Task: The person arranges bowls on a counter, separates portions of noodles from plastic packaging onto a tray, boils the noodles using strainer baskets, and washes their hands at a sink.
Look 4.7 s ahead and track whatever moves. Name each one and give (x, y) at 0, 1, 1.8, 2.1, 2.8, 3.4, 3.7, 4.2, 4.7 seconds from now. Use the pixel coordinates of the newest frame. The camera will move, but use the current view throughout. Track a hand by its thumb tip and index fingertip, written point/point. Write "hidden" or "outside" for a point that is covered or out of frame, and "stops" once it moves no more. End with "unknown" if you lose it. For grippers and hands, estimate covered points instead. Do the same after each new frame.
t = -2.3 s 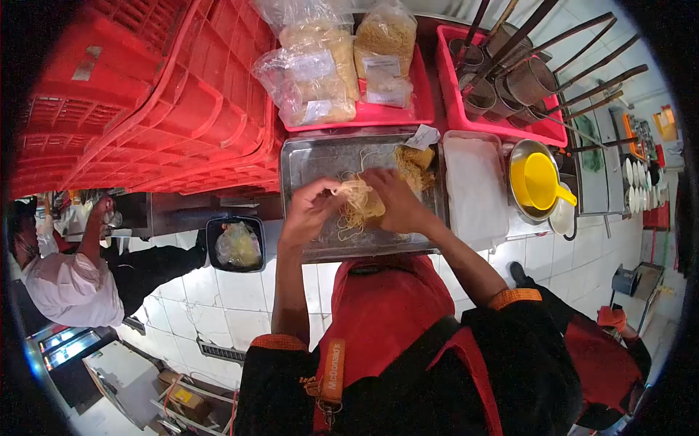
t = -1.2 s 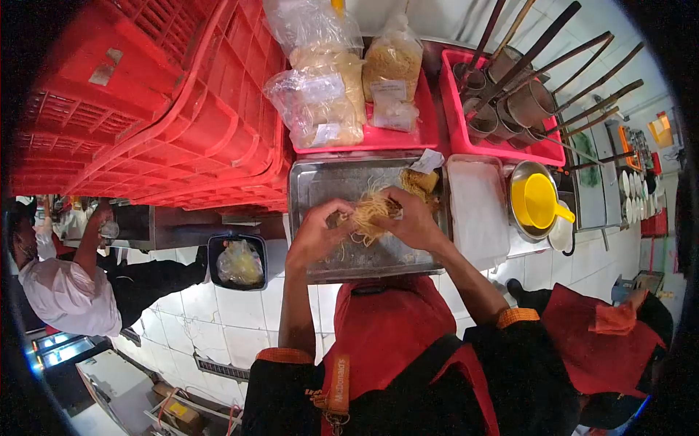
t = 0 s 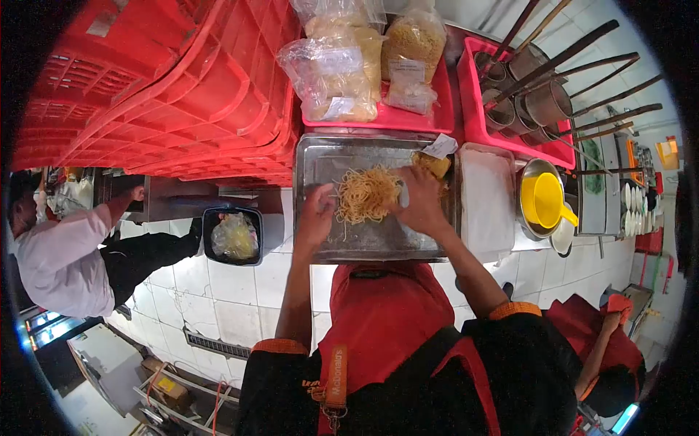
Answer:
bundle of yellow noodles: (368, 194) (359, 198) (455, 186) (575, 224) (613, 232) (603, 202) (610, 197) (607, 225) (604, 231)
wooden-handled mesh strainer basket: (547, 102) (547, 102) (547, 102) (547, 102) (547, 102) (547, 102) (547, 102) (553, 105) (564, 109)
left hand: (334, 201)/(333, 186) (345, 179)/(355, 172) (417, 167)/(440, 157) (591, 244)/(584, 212) (591, 171)/(583, 163) (610, 168)/(608, 164) (604, 145)/(602, 135) (603, 103)/(602, 97) (601, 103)/(599, 98)
right hand: (389, 202)/(391, 178) (358, 217)/(367, 175) (452, 201)/(478, 166) (568, 218)/(563, 205) (620, 233)/(619, 222) (609, 199)/(604, 190) (615, 191)/(611, 184) (615, 222)/(611, 212) (613, 230)/(609, 219)

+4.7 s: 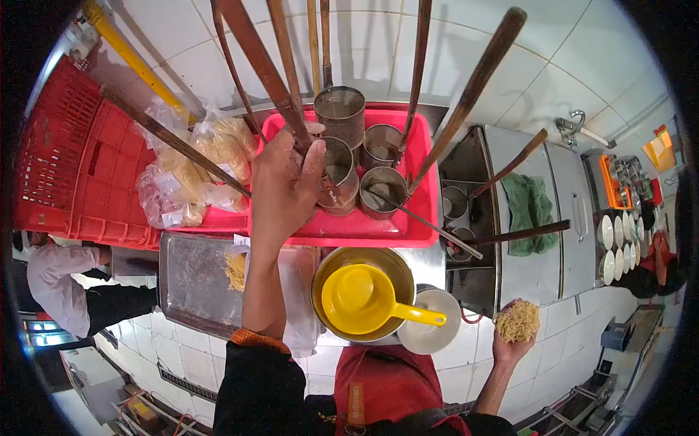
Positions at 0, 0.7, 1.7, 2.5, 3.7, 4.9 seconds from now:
bundle of yellow noodles: (517, 322) (513, 332) (497, 318) (418, 218) hidden (575, 211)
wooden-handled mesh strainer basket: (382, 192) hidden (388, 201) (395, 217) (355, 178) (517, 183)
wooden-handled mesh strainer basket: (334, 172) (341, 183) (341, 183) (341, 183) hidden (408, 197)
left hand: (324, 146)/(321, 137) (481, 227)/(436, 158) (451, 165)/(438, 181) (456, 218)/(431, 205) (407, 60)/(377, 40) unknown
right hand: (536, 318)/(528, 301) (533, 328)/(526, 312) (518, 310)/(508, 296) (422, 190)/(423, 169) (471, 319)/(480, 306) (346, 179)/(348, 158)

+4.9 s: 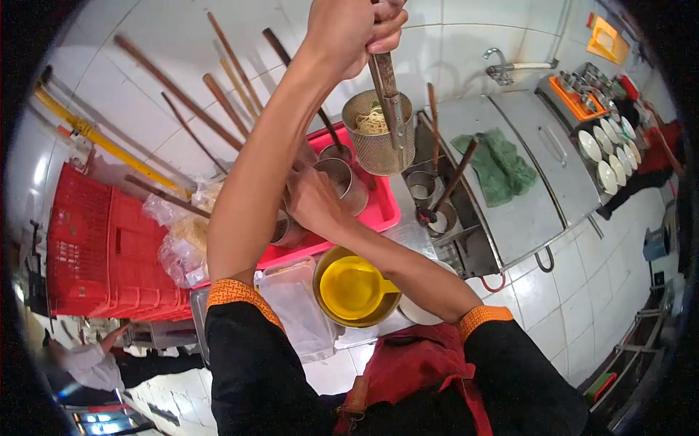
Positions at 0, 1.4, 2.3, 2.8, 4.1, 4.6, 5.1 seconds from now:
bundle of yellow noodles: (374, 121) hidden (568, 190) hidden hidden hidden hidden
wooden-handled mesh strainer basket: (379, 133) (554, 72) (517, 208) (504, 222) stops
long metal tongs: hidden hidden hidden hidden (526, 194) (540, 207) (536, 212)
green cloth: (496, 166) (508, 158) (564, 148) stops
flat steel boiler lid: (500, 183) (513, 180) (564, 161) stops
right hand: (285, 189)/(283, 175) (510, 149)/(510, 145) (561, 140)/(567, 135) (560, 140)/(564, 132) (515, 213)/(517, 212) (530, 197)/(529, 209) (521, 204)/(523, 212)

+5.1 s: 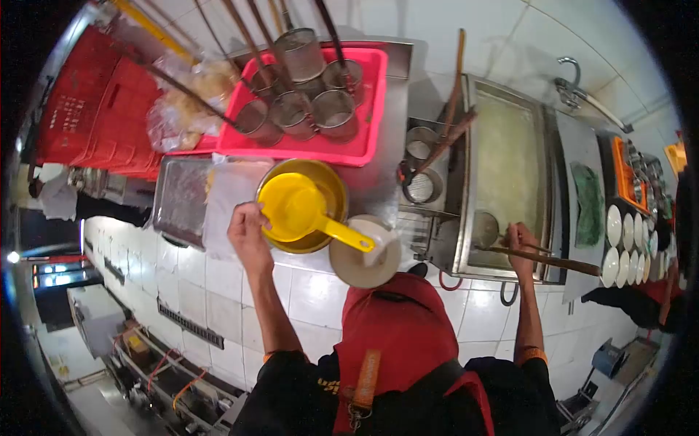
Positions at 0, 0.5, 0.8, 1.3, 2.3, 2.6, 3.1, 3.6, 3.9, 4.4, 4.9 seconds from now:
long metal tongs: (522, 244) (529, 244) (510, 244) (592, 410) (437, 230) hidden hidden hidden hidden (391, 205) (391, 205)
translucent plastic container lid: (229, 207) (229, 207) (233, 205) (233, 209) (166, 217) (164, 209) (162, 223) (162, 235) (221, 204) (241, 203) (239, 211)
yellow wonton: hidden hidden hidden hidden hidden hidden hidden hidden (206, 187) (440, 319) (486, 233)
left hand: (251, 209)/(259, 210) (217, 216)/(219, 207) (209, 223)/(195, 223) (210, 232)/(211, 244) (147, 259)/(160, 245) (152, 243)/(149, 226) (151, 256)/(148, 240) (154, 267)/(151, 249) (192, 229)/(196, 203) (212, 214)/(213, 205) (210, 224)/(215, 223)
right hand: (512, 225)/(509, 235) (522, 229)/(516, 234) (518, 229)/(512, 237) (616, 373)/(619, 377) (445, 236)/(442, 235) (427, 225)/(437, 217) (229, 187)/(227, 179) (225, 179)/(221, 170) (221, 188)/(218, 172) (462, 323)/(474, 316) (504, 244)/(506, 242)

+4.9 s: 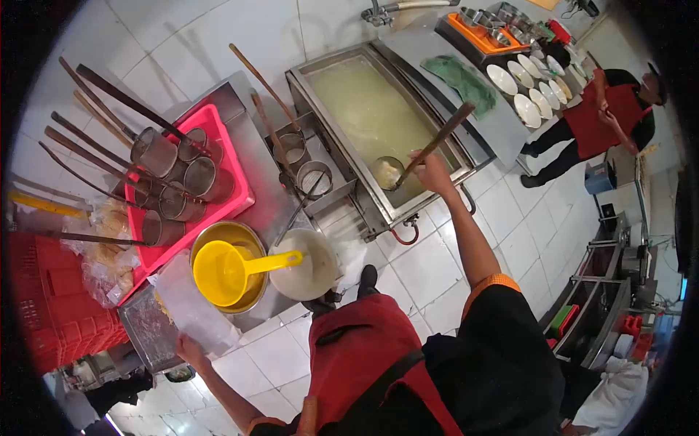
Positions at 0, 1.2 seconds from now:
long metal tongs: (297, 211) (439, 257)
left hand: (183, 335)/(187, 332) (158, 352)/(152, 350)
right hand: (409, 168)/(410, 164) (427, 248)/(433, 248)

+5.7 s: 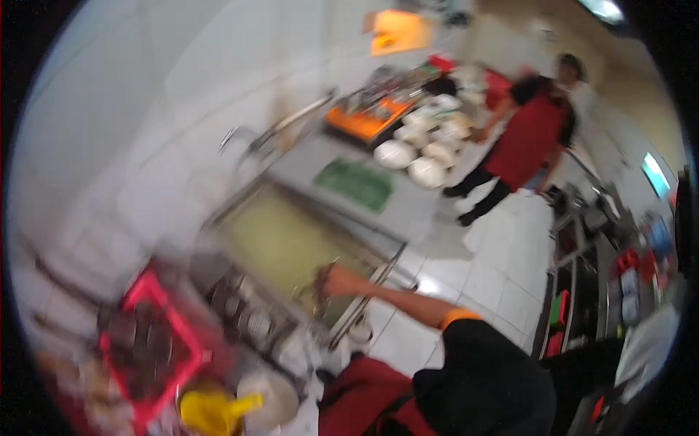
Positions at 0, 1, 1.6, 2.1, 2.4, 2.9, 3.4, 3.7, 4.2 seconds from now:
wooden-handled mesh strainer basket: (309, 299) (309, 299) (309, 299) (309, 299) (309, 299) (310, 295) (306, 309) (298, 314) (316, 335)
long metal tongs: hidden (272, 322) (273, 337) (274, 349) stops
green cloth: (355, 182) (355, 182) (355, 182) (353, 184) (355, 181) (342, 203) (292, 235) (287, 240) (284, 245)
flat steel boiler lid: (358, 191) (358, 191) (358, 191) (364, 196) (364, 196) (354, 215) (302, 248) (299, 250) (301, 259)

